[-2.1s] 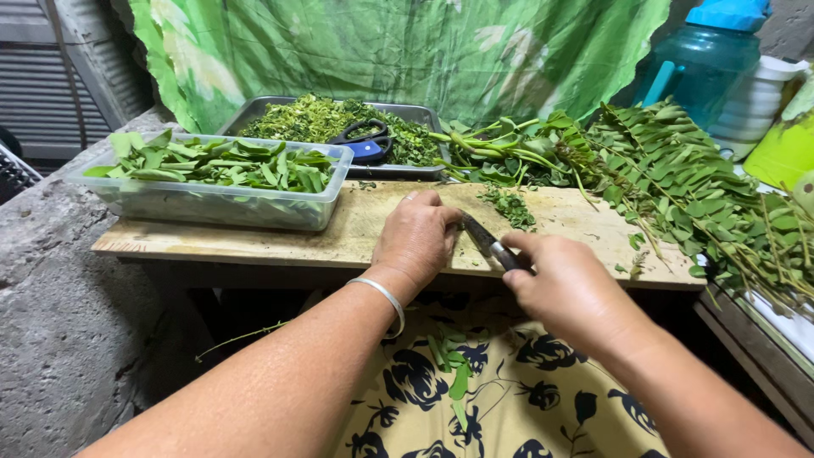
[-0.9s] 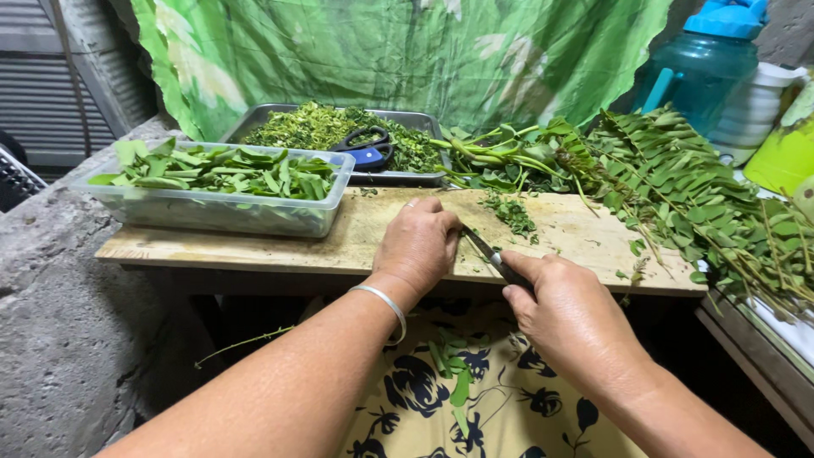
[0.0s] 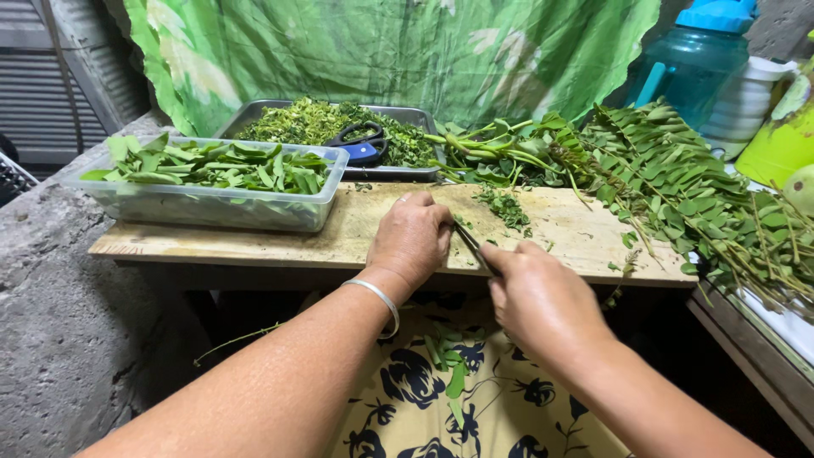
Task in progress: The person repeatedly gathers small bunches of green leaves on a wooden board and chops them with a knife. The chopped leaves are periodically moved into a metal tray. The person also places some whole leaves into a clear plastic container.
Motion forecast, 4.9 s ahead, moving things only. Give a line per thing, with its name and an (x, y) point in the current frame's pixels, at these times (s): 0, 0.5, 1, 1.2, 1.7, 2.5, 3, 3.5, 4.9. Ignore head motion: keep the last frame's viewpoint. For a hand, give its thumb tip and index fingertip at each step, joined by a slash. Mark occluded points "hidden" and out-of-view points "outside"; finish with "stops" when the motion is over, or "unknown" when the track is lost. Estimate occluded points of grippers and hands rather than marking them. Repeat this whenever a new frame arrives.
small knife with dark handle: (478, 251) (482, 252) (493, 231) (481, 241) (468, 244) (465, 244) (496, 239) (501, 231) (481, 255)
right hand: (495, 283)/(487, 252) (498, 283)/(488, 249) (502, 255)/(497, 231) (492, 266)/(486, 236) (484, 274)/(476, 243) (480, 275)/(474, 250) (525, 271)/(515, 245) (521, 257)/(515, 231) (499, 294)/(490, 256)

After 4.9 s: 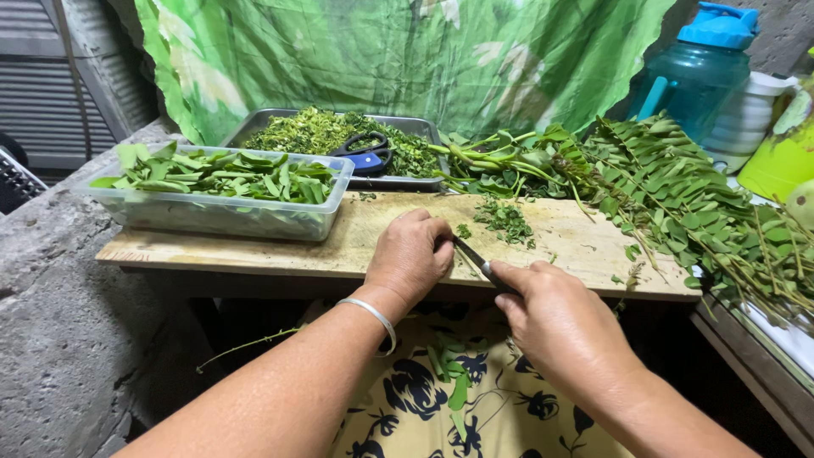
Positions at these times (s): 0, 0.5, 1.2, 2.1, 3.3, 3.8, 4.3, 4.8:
small knife with dark handle: (486, 267) (480, 261) (470, 262) (481, 268) (465, 262) (486, 254) (460, 260) (483, 259)
right hand: (503, 306)/(495, 268) (497, 292)/(486, 256) (493, 302)/(482, 269) (504, 306)/(489, 270) (482, 294)/(468, 256) (501, 285)/(494, 250) (478, 291)/(464, 255) (498, 289)/(490, 256)

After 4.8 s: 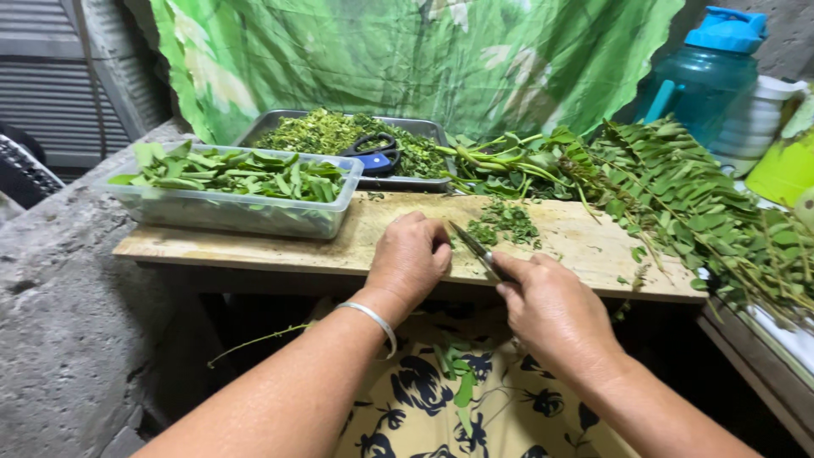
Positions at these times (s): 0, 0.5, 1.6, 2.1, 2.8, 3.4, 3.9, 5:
small knife with dark handle: (487, 257) (473, 268) (465, 263) (489, 261) (466, 262) (480, 275) (464, 265) (462, 265)
right hand: (501, 286)/(494, 255) (494, 305)/(482, 267) (486, 296)/(472, 259) (506, 293)/(496, 256) (480, 290)/(467, 254) (498, 311)/(490, 272) (485, 300)/(469, 259) (477, 297)/(465, 258)

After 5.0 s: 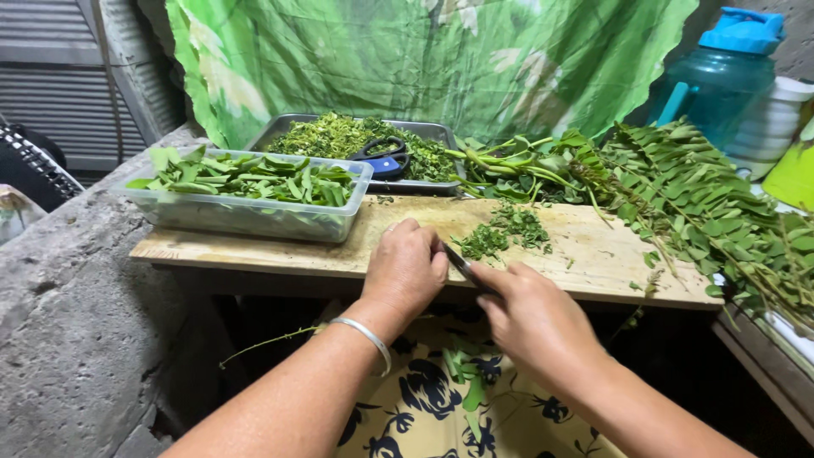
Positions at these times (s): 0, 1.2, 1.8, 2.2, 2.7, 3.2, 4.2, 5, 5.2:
small knife with dark handle: (467, 270) (482, 266) (490, 264) (473, 219) stops
small bunch of green leaves: hidden hidden hidden hidden hidden (240, 160) (466, 240) (451, 228) (450, 229)
left hand: (437, 251)/(432, 253) (436, 245)/(430, 248) (444, 200)/(437, 210) (452, 208)/(443, 216) (259, 156)/(264, 146) (222, 161)/(228, 152) (444, 244)/(458, 214) (448, 245)/(418, 237) (425, 236)/(419, 238)
right hand: (482, 302)/(470, 262) (503, 302)/(496, 269) (500, 291)/(497, 266) (489, 247)/(484, 221) (482, 235)/(485, 216) (484, 236)/(488, 217) (507, 235)/(482, 220) (468, 250)/(479, 233) (486, 240)/(488, 236)

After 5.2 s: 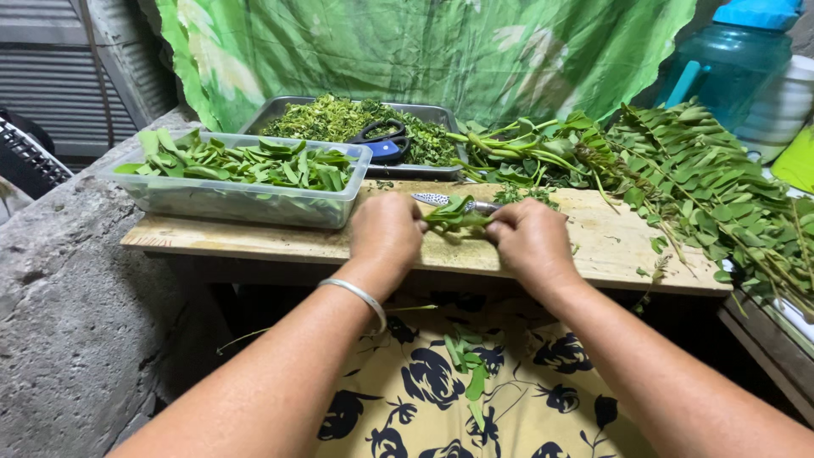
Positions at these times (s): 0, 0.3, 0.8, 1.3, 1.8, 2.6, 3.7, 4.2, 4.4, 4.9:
small bunch of green leaves: (453, 216) (445, 214) (444, 220) (478, 239) (466, 220) (465, 230) (464, 235) stops
left hand: (426, 223)/(420, 226) (415, 212)/(410, 213) (432, 227)/(430, 226) (471, 243)/(467, 226) (464, 245)/(456, 236) (456, 244)/(455, 233) (453, 238)/(452, 227) (454, 242)/(452, 234) (456, 248)/(451, 240) (455, 235)/(451, 229)
right hand: (489, 228)/(491, 223) (498, 206)/(494, 203) (463, 238)/(461, 229) (482, 238)/(487, 220) (472, 208)/(466, 184) (466, 207)/(463, 200) (473, 225)/(465, 218) (462, 253)/(468, 236) (465, 250)/(473, 239) (465, 238)/(469, 230)

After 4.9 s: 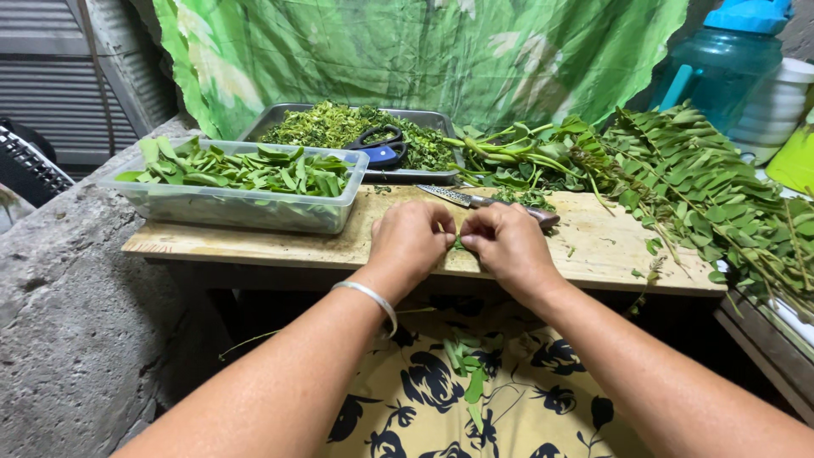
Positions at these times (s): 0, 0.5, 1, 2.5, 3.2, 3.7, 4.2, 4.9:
small knife with dark handle: (476, 201) (476, 201) (476, 201) (501, 252) (500, 252) (478, 243) (490, 252) (487, 250)
right hand: (463, 241)/(466, 233) (462, 237)/(468, 231) (484, 215)/(485, 206) (527, 289)/(504, 250) (522, 292)/(511, 253) (507, 284)/(485, 240) (513, 291)/(494, 247) (510, 289)/(497, 247)

